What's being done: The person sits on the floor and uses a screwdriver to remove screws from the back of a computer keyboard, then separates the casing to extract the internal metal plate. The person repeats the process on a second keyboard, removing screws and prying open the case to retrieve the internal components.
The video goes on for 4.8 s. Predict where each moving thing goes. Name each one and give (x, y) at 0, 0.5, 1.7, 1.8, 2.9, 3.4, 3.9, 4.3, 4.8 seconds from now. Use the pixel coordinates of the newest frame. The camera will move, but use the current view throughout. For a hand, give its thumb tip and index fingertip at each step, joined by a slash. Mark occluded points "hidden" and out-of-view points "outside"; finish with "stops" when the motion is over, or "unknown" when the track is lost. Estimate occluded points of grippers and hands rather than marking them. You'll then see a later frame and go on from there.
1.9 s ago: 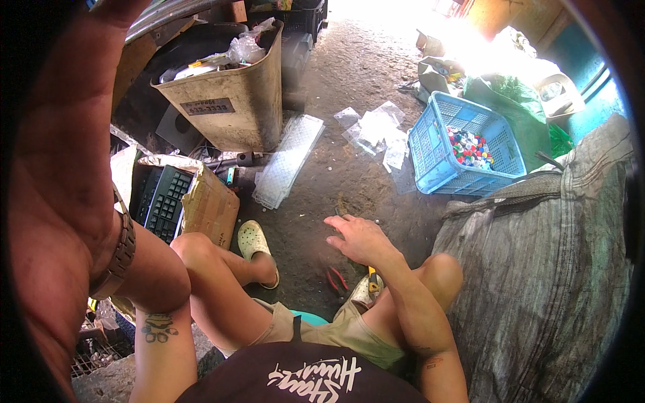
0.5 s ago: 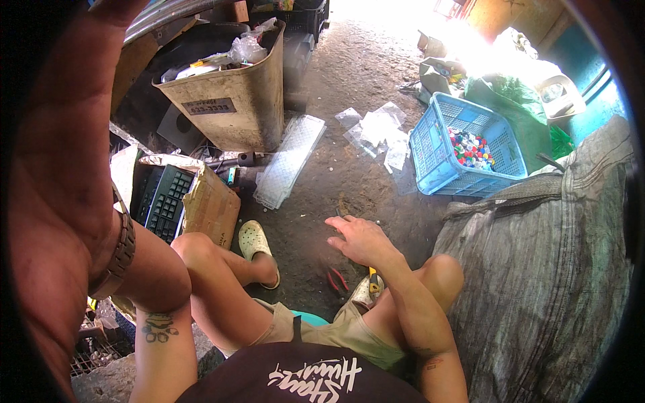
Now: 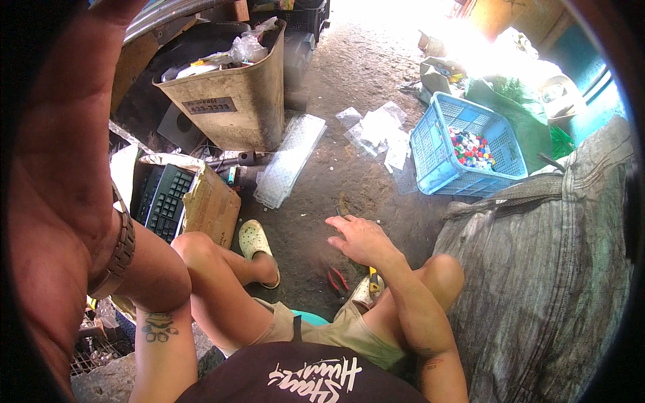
black computer keyboard: (168, 201) (168, 201) (168, 201) (168, 201) (166, 239) (67, 214) (196, 155) (271, 213) (283, 209)
red-handled screwdriver: hidden hidden hidden hidden (350, 256) (350, 256) (350, 256) (349, 253) (377, 224)

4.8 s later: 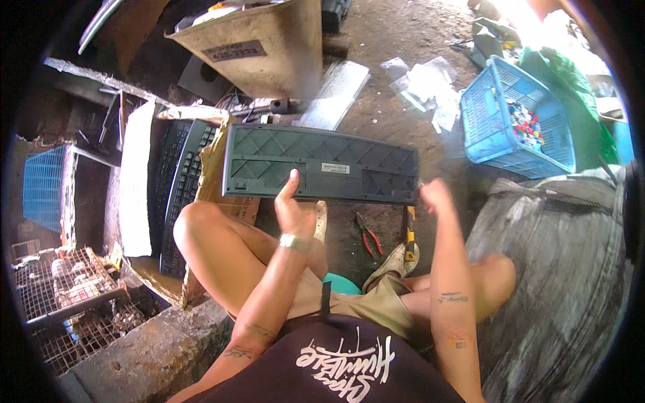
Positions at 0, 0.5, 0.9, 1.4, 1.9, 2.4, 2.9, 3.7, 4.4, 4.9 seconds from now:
black computer keyboard: (321, 165) (370, 222) (331, 233) (326, 233) (320, 241) (318, 228) (320, 223) (323, 223) (323, 220) (318, 212)
red-handled screwdriver: (421, 188) (610, 286) (547, 307) (498, 333) (469, 340) (470, 337) (459, 326) (453, 338) (472, 351) (542, 323)
left hand: (293, 172)/(297, 166) (289, 239)/(306, 219) (262, 253)/(272, 230) (330, 328)/(332, 308) (429, 310)/(448, 278) (438, 272)/(460, 261) (439, 268)/(454, 258) (442, 269)/(462, 257) (430, 262)/(435, 254) (446, 259)/(446, 249)
right hand: (422, 179)/(428, 189) (607, 255)/(623, 227) (553, 286)/(564, 272) (501, 321)/(514, 317) (472, 320)/(490, 318) (470, 312)/(487, 308) (460, 323)/(475, 306) (464, 324)/(485, 306) (501, 333)/(508, 318) (575, 330)/(591, 310)

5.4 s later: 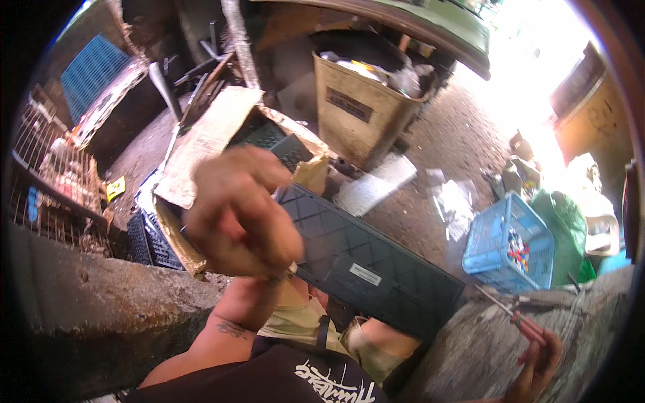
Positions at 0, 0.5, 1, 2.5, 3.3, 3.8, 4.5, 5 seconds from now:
red-handled screwdriver: (515, 317) (447, 308) (440, 295) hidden hidden (317, 205) (298, 200) (275, 194)
left hand: (268, 178)/(271, 171) (386, 267)/(412, 261) (393, 293)/(414, 277) (393, 302)/(408, 295) (394, 299)/(407, 294) (316, 221)/(317, 209) (309, 216)/(309, 203) (294, 222)/(298, 204)
right hand: (533, 344)/(544, 331) (468, 330)/(479, 315) (444, 311)/(458, 294) (414, 342)/(420, 319) (420, 339)/(421, 310) (321, 214)/(324, 190) (297, 201)/(298, 180) (280, 202)/(280, 180)

